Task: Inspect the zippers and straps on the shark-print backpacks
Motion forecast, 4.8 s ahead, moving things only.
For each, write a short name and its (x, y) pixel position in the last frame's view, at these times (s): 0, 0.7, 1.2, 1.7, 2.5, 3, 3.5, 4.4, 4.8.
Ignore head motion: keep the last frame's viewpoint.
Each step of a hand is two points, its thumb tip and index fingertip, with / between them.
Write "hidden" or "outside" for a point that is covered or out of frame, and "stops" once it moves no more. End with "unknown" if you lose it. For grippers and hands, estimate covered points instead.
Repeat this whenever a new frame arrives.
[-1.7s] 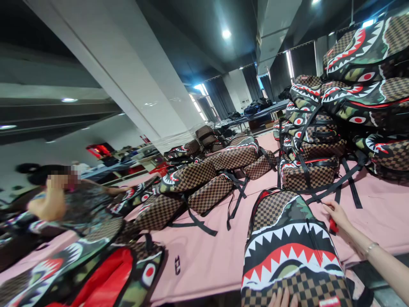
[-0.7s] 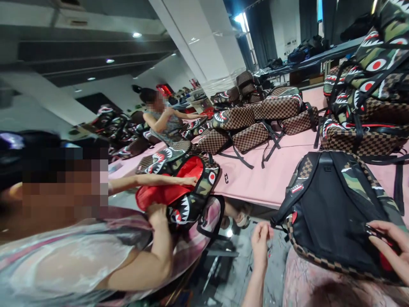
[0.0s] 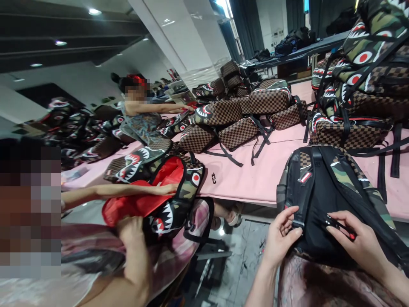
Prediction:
black thread snips with red grip: (341, 227) (328, 234) (321, 227) (316, 201) (308, 207) (303, 206) (302, 209) (303, 213) (314, 202)
left hand: (303, 232)/(297, 209) (305, 223)/(305, 227) (299, 221)/(298, 226) (288, 221)/(288, 214) (282, 213)/(285, 211) (284, 215)/(289, 214) (285, 215)/(292, 215) (287, 218)/(287, 210) (288, 218)/(281, 207)
right hand: (329, 228)/(327, 220) (325, 236)/(321, 233) (318, 229)/(315, 229) (308, 202)/(309, 207) (304, 208)/(301, 204) (303, 209)/(299, 208) (303, 212)/(298, 208) (293, 217)/(292, 215) (301, 201)/(302, 209)

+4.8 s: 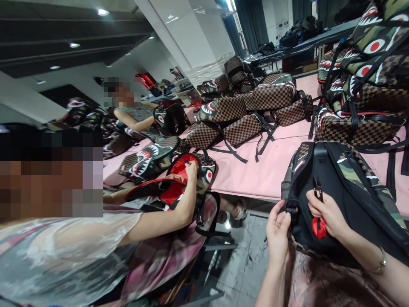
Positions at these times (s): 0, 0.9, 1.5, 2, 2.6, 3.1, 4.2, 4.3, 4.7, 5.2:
shark-print checkered backpack: (339, 205) (338, 204) (341, 203) (341, 204) (342, 204) (343, 203) stops
black thread snips with red grip: (318, 198) (284, 220) (300, 207) (299, 208) (309, 215) (315, 221) (318, 215) (321, 215) (323, 214) (332, 231)
left hand: (291, 214)/(285, 202) (275, 201)/(270, 198) (281, 199)/(281, 195) (283, 204)/(286, 201) (288, 206)/(286, 212) (292, 208)/(291, 212) (285, 197)/(296, 214) (286, 198)/(296, 218) (290, 202)/(299, 222) (297, 207)/(300, 208)
right hand: (305, 197)/(305, 205) (285, 217)/(282, 221) (286, 207)/(289, 209) (287, 211)/(290, 209) (306, 210)/(302, 206) (307, 222)/(303, 218) (315, 217)/(309, 211) (316, 217)/(311, 215) (319, 215)/(316, 219) (314, 211)/(313, 219)

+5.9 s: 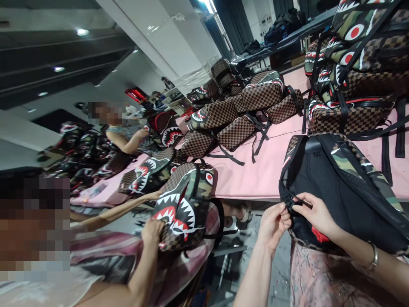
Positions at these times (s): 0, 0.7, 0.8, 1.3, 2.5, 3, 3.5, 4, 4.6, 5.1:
black thread snips with red grip: (305, 205) (304, 207) (304, 206) (313, 209) (308, 201) (315, 193) (294, 205) (295, 205) (303, 206) (305, 218)
left hand: (287, 206)/(286, 210) (290, 203)/(283, 215) (291, 202)/(284, 214) (285, 200)/(281, 215) (285, 201)/(281, 211) (286, 203)/(282, 212) (281, 211)/(286, 208) (251, 224)/(263, 231) (290, 222)/(290, 213) (231, 270)/(221, 267)
right hand: (294, 206)/(294, 203) (294, 206)/(294, 208) (295, 204)/(294, 207) (311, 212)/(306, 206) (298, 203)/(296, 195) (303, 185)/(304, 194) (282, 211)/(289, 210) (283, 210)/(290, 210) (290, 209)/(294, 207) (297, 226)/(295, 216)

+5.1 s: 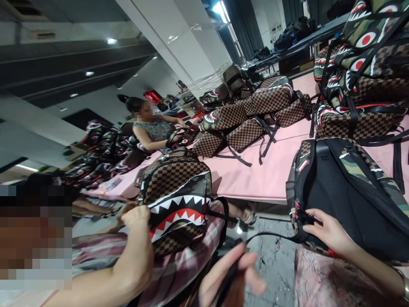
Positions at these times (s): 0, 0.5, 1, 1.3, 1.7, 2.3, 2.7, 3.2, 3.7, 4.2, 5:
shark-print checkered backpack: (345, 200) (347, 194) (348, 193) (350, 194) (349, 195) (349, 194) (350, 195) (333, 195) (329, 188) (323, 186) (316, 181)
black thread snips with red grip: (313, 219) (353, 238) (353, 227) (348, 219) (347, 225) (351, 231) (378, 219) (334, 182) (332, 174) (330, 171) (317, 164)
left hand: (241, 263)/(231, 258) (330, 234)/(329, 245) (328, 239)/(336, 256) (339, 247)/(347, 250) (328, 232)/(332, 235) (330, 234)/(334, 233) (298, 228)/(310, 251) (309, 176)/(306, 178) (315, 174)/(309, 169) (312, 176)/(307, 171) (298, 179)/(298, 172)
right hand: (304, 227)/(303, 217) (350, 245)/(341, 236) (349, 231)/(343, 229) (332, 222)/(336, 226) (349, 229)/(340, 220) (354, 236)/(344, 229) (371, 217)/(365, 216) (328, 176)/(327, 179) (329, 176)/(329, 176) (325, 173)/(327, 174) (313, 166)/(316, 169)

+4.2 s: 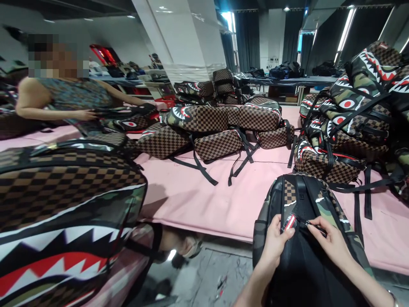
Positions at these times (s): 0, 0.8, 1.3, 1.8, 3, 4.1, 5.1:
shark-print checkered backpack: (305, 245) (298, 236) (299, 230) (298, 229) (292, 232) (296, 228) (296, 229)
black thread snips with red grip: (313, 225) (300, 212) (295, 208) (292, 208) (282, 214) (291, 202) (287, 207)
left hand: (296, 230)/(290, 220) (280, 232)/(279, 219) (275, 232)/(276, 217) (275, 231)/(276, 219) (277, 233)/(278, 219) (270, 224)/(277, 210) (276, 232)/(280, 210)
right hand: (309, 227)/(309, 227) (297, 215)/(298, 217) (292, 212)/(294, 214) (289, 211)/(291, 213) (277, 221)/(279, 221) (292, 205)/(288, 203) (288, 210)/(284, 208)

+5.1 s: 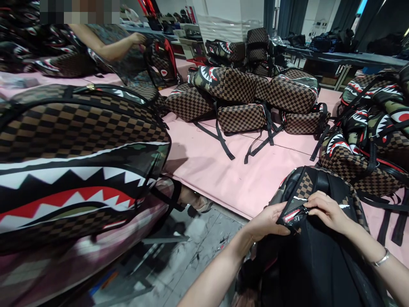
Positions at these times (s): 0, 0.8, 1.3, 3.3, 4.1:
shark-print checkered backpack: (318, 239) (322, 255) (325, 251) (347, 285) (351, 302)
black thread snips with red grip: (308, 208) (317, 210) (319, 237) outside outside
left hand: (295, 237)/(301, 211) (302, 240)/(297, 201) (300, 226)/(305, 221) (326, 306)/(316, 280) outside
right hand: (309, 212)/(304, 208) (317, 210)/(311, 206) (311, 218)/(311, 227) outside outside

